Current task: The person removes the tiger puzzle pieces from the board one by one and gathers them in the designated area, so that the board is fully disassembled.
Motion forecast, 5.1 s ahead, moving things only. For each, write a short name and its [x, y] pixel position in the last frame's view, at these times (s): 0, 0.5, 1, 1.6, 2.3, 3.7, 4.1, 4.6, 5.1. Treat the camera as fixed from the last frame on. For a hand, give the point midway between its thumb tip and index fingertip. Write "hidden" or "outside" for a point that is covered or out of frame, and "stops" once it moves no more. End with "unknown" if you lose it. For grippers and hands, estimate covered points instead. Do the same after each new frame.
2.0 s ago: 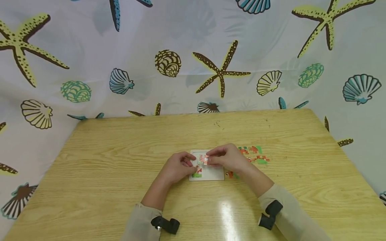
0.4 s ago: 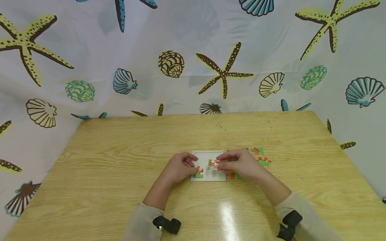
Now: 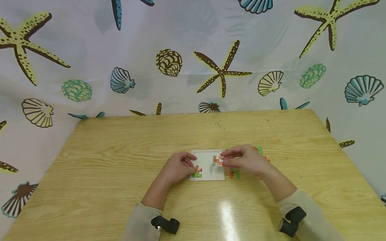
orange and white puzzle piece: [218, 161] [222, 164] [232, 165] [237, 168] [243, 170] [248, 172] stops
right hand: [210, 156] [213, 157] [221, 158] [225, 161] [231, 163] [236, 165] [236, 164] [233, 162] [226, 164]

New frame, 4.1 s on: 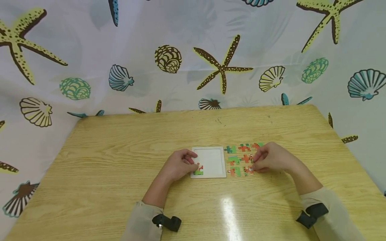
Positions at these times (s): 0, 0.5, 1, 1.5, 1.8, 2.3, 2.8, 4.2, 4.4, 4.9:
right hand: [237, 161] [234, 159] [227, 162] [214, 162] [207, 162] [198, 164] [195, 162] stops

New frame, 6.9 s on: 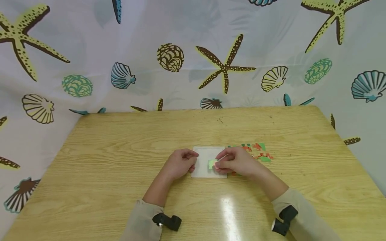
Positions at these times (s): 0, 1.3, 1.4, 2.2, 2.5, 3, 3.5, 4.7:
green and orange corner puzzle piece: [213, 165] [230, 167] [232, 167] [245, 165] [246, 164] [254, 164] [258, 166] [264, 169]
right hand: [204, 159] [219, 159] [221, 159] [232, 157] [235, 157] [241, 158] [245, 159] [252, 162]

